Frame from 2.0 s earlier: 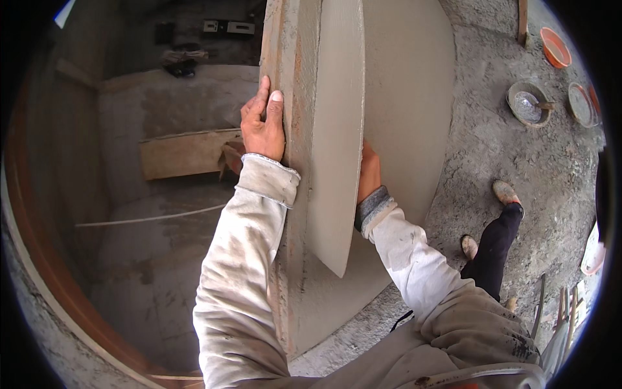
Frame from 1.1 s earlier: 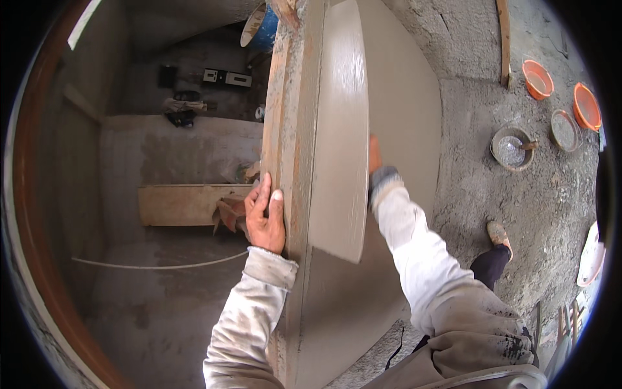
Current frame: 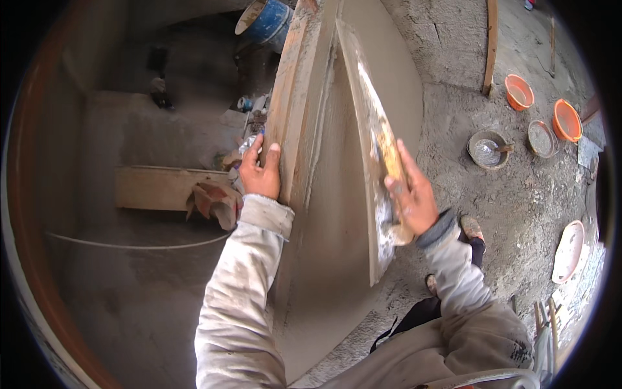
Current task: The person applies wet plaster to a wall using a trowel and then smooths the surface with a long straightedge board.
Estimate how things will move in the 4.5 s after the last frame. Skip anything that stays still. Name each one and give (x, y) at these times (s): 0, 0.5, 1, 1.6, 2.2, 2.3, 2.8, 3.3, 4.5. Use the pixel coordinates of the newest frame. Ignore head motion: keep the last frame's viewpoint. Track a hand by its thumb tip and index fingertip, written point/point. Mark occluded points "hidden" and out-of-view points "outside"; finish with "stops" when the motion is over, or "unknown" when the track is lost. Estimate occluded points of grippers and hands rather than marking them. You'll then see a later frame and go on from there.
long plastering trowel with wooden handle: (371, 146) (318, 281) (319, 264) (320, 253) (376, 154) (423, 143) (295, 137) (354, 110) (366, 55)
left hand: (274, 147)/(260, 137) (239, 234)/(230, 215) (264, 267)/(252, 253) (266, 296)/(257, 287) (276, 312)/(267, 304) (269, 309)/(260, 299) (270, 265)/(256, 249) (269, 271)/(255, 254) (271, 273)/(257, 259)
right hand: (391, 177)/(402, 147) (336, 322)/(347, 293) (330, 296)/(344, 262) (330, 281)/(344, 245) (392, 157)/(396, 131) (426, 148)/(417, 147) (308, 180)/(322, 185) (359, 125)/(360, 136) (379, 60)/(375, 72)

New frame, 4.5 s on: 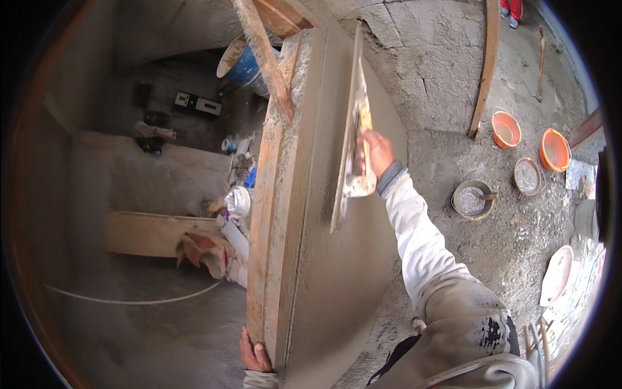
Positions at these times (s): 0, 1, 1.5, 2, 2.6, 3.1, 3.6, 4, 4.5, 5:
long plastering trowel with wooden handle: (354, 124) (342, 121) (332, 202) (310, 324) (300, 354) (336, 298) (421, 282) (292, 366) outside (301, 370)
left hand: (260, 345)/(245, 330) (258, 345)/(244, 329) (258, 341)/(245, 325) (256, 323)/(243, 306) (222, 327)/(222, 309) outside outside (418, 372)/(419, 368) (497, 333)/(498, 330) (463, 350)/(463, 348)
right hand: (367, 132)/(362, 143) (350, 112)/(345, 117) (339, 190)/(335, 189) (308, 340)/(308, 328) (304, 366)/(311, 344) (344, 290)/(350, 282) (421, 303)/(418, 291) (384, 363)/(371, 352) (349, 373)/(332, 364) (299, 360)/(287, 344)

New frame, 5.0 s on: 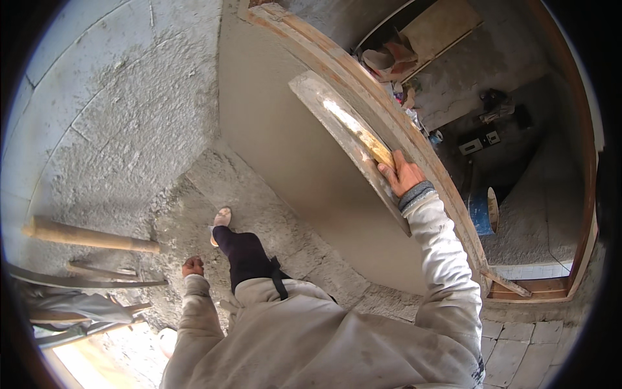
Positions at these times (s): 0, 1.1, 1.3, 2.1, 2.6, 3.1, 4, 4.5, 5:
long plastering trowel with wooden handle: (350, 141) (418, 197) (445, 208) (387, 158) (343, 112) (354, 124) (308, 77) (307, 73) (323, 92)
left hand: (197, 258)/(199, 259) (184, 280)/(186, 281) (189, 282)/(192, 283) (178, 283)/(178, 284) (186, 260)/(188, 261) (171, 279)/(171, 279) (177, 266)/(177, 266) (177, 269)/(175, 268) (170, 263)/(170, 265)
right hand: (381, 165)/(395, 162) (442, 242)/(446, 234) (428, 266)/(432, 253) (386, 184)/(395, 175) (349, 138)/(353, 122) (363, 152)/(365, 135) (313, 93)/(325, 84) (309, 87)/(316, 78) (323, 106)/(338, 97)

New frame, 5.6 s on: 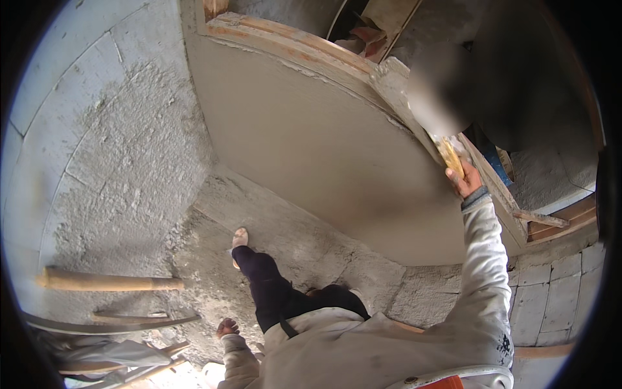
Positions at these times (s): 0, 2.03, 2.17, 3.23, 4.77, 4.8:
long plastering trowel with wooden handle: (426, 122) (310, 46) (288, 62) (306, 72) (330, 96) (347, 104)
left hand: (228, 319)/(228, 318) (210, 304)/(210, 303) (238, 305)/(238, 304) (222, 334)/(225, 336) (211, 339)/(213, 339) (212, 338)/(214, 338)
right hand: (447, 171)/(450, 167) (328, 84)/(334, 67) (313, 94)/(312, 72) (320, 98)/(314, 78) (343, 114)/(339, 98) (361, 125)/(356, 108)

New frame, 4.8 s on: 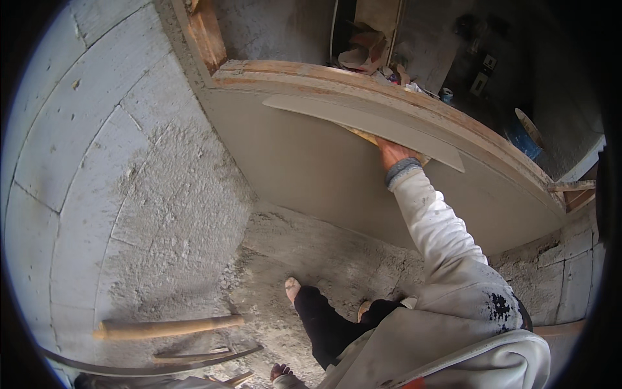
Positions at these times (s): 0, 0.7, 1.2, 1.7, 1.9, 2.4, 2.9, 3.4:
long plastering trowel with wooden handle: (367, 124) (485, 139) (315, 110) (350, 158) (395, 194) (420, 111) (441, 218) (411, 239)
left hand: (275, 365)/(277, 364) (300, 365)/(298, 364) (292, 377)/(294, 378) (210, 325)/(209, 326) (208, 307)/(207, 308) (219, 209)/(217, 209) (209, 257)/(209, 259) (221, 299)/(220, 301)
right hand: (386, 142)/(377, 125) (505, 172)/(506, 169) (322, 131)/(346, 131) (347, 175)/(365, 172) (404, 215)/(419, 207) (404, 147)/(412, 158) (458, 223)/(447, 223) (423, 239)/(409, 240)

